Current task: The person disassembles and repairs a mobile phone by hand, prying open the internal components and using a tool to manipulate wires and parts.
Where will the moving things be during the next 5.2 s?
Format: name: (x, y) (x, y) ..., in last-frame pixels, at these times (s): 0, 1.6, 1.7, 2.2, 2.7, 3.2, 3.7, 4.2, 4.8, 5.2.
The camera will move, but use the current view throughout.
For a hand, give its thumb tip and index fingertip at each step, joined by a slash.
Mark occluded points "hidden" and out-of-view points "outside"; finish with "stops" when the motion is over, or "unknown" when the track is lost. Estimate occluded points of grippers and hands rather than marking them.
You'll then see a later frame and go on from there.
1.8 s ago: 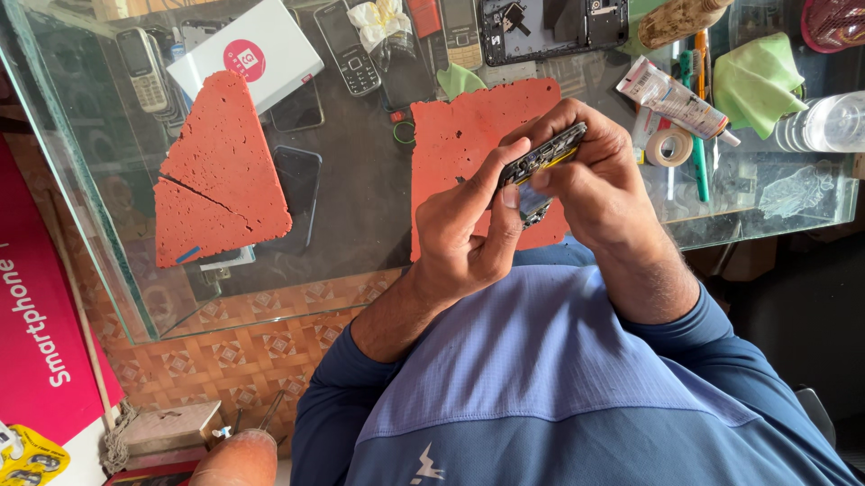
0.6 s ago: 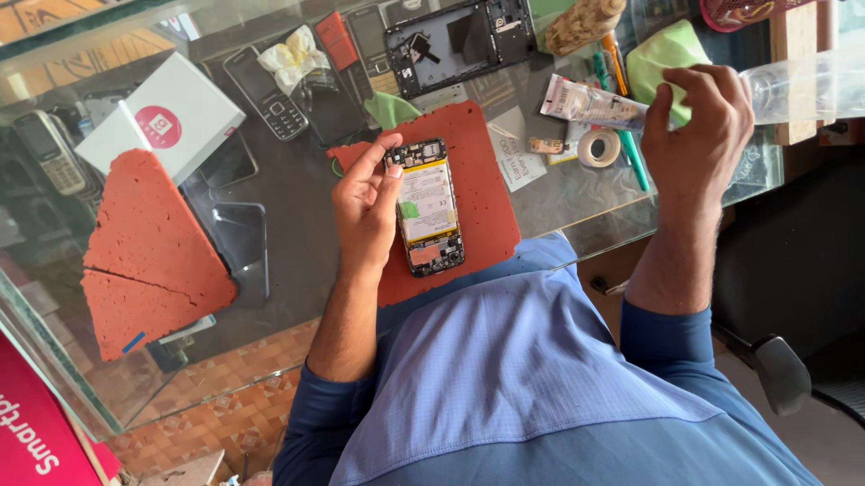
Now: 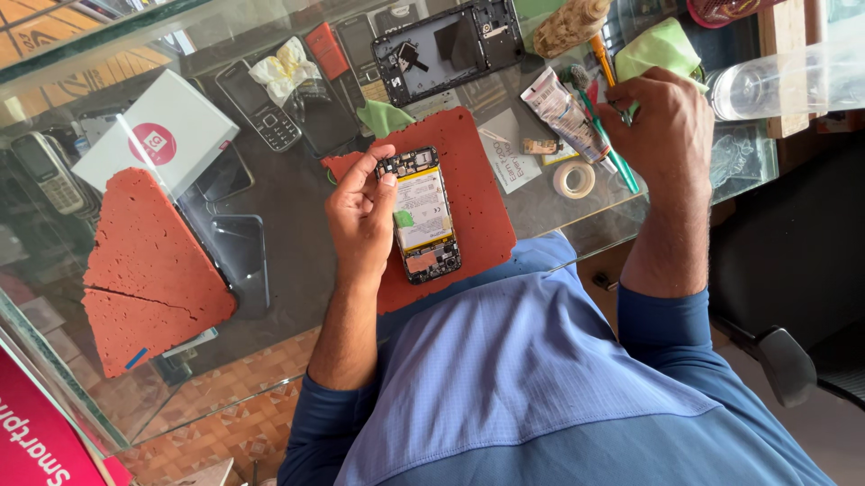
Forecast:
opened smartphone with exposed battery: (420, 215) (427, 215) (428, 216) (431, 216) stops
metal tweezers: (629, 115) hidden (619, 156) (516, 220) (600, 160) (507, 208) (511, 218) (509, 218) (508, 220) (498, 225)
left hand: (392, 176)/(388, 150) (365, 182)/(392, 145) (378, 190)/(397, 144) (405, 191)/(402, 145) (413, 188)/(409, 155) (424, 193)/(419, 162) (424, 196)/(421, 170) (426, 198)/(422, 171) (427, 193)/(421, 170) (428, 189)/(420, 172)
right hand: (599, 111)/(614, 99) (730, 140)/(727, 136) (664, 161)/(661, 158) (542, 220)/(533, 201) (598, 186)/(589, 175) (475, 203)/(476, 196) (470, 206)/(474, 198) (465, 203)/(470, 198) (466, 197)/(476, 202) (458, 199)/(464, 206)

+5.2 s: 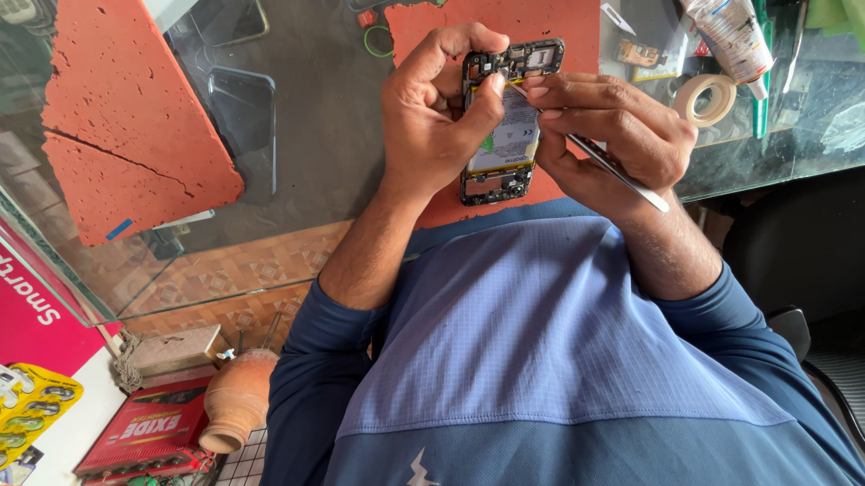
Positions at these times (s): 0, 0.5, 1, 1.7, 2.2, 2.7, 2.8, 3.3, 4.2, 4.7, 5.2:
left hand: (498, 80)/(495, 51) (499, 80)/(496, 46) (500, 80)/(497, 50) (500, 80)/(496, 48) (498, 81)/(492, 48) (498, 81)/(494, 51) (498, 81)/(494, 50) (497, 81)/(493, 48) (496, 80)/(492, 48) (498, 81)/(494, 48) (477, 86)/(489, 43)

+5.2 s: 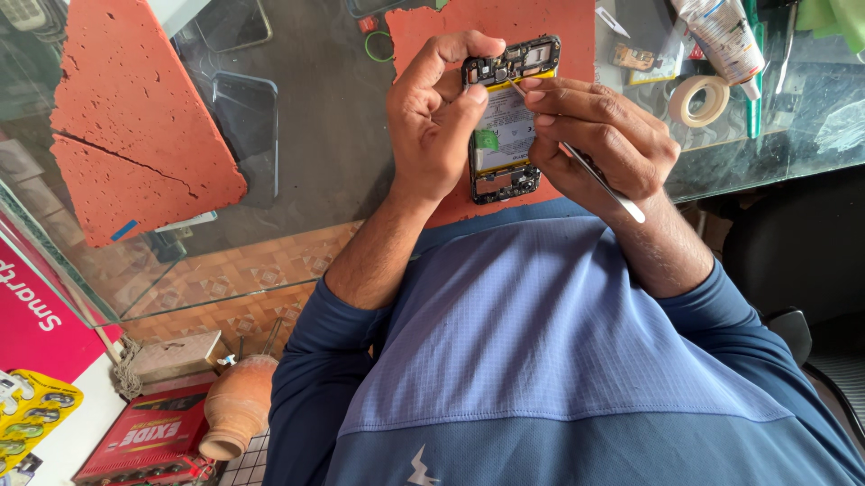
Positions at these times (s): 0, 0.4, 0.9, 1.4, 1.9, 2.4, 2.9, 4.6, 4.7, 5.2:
opened smartphone with exposed battery: (507, 121) (509, 121) (512, 121) (513, 122) (515, 123) (518, 124) (520, 116) (499, 124) (498, 123) (489, 108)
metal tweezers: (580, 155) (582, 152) (594, 150) (595, 148) (604, 146) (613, 142) (615, 104) hidden hidden hidden
left hand: (476, 89)/(487, 47) (467, 94)/(488, 40) (475, 89)/(491, 45) (479, 88)/(494, 46) (480, 87)/(496, 47) (459, 114)/(494, 38) (484, 125)/(493, 15) (481, 101)/(476, 20) (479, 100)/(474, 17) (472, 81)/outside
right hand: (542, 105)/(547, 117) (541, 100)/(551, 116) (551, 107)/(558, 114) (551, 107)/(558, 112) (551, 98)/(560, 109) (563, 102)/(573, 108) (569, 81)/(589, 70) unknown

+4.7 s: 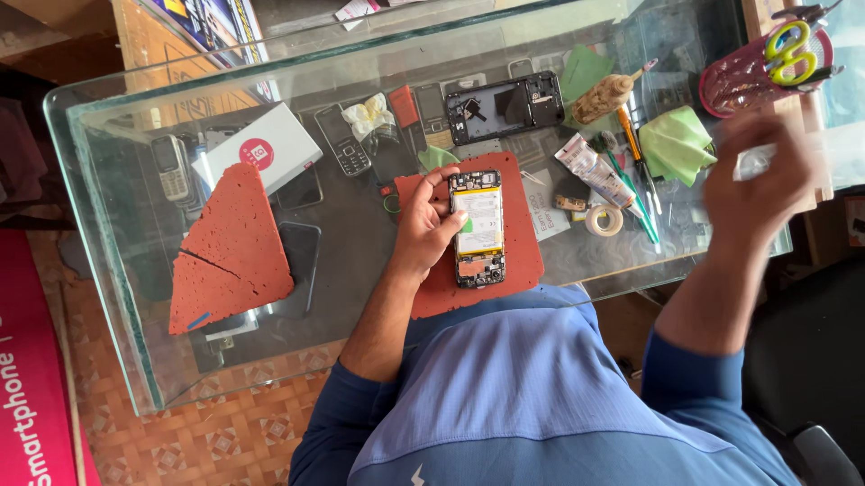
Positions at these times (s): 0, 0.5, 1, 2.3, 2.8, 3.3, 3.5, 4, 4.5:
right hand: (743, 153)/(728, 143) (629, 258)/(645, 237) (639, 181)/(660, 167) (653, 187)/(665, 176) (652, 190)/(664, 177) (651, 198)/(662, 181) (635, 205)/(674, 178) (620, 200)/(654, 178) (626, 204)/(660, 171)

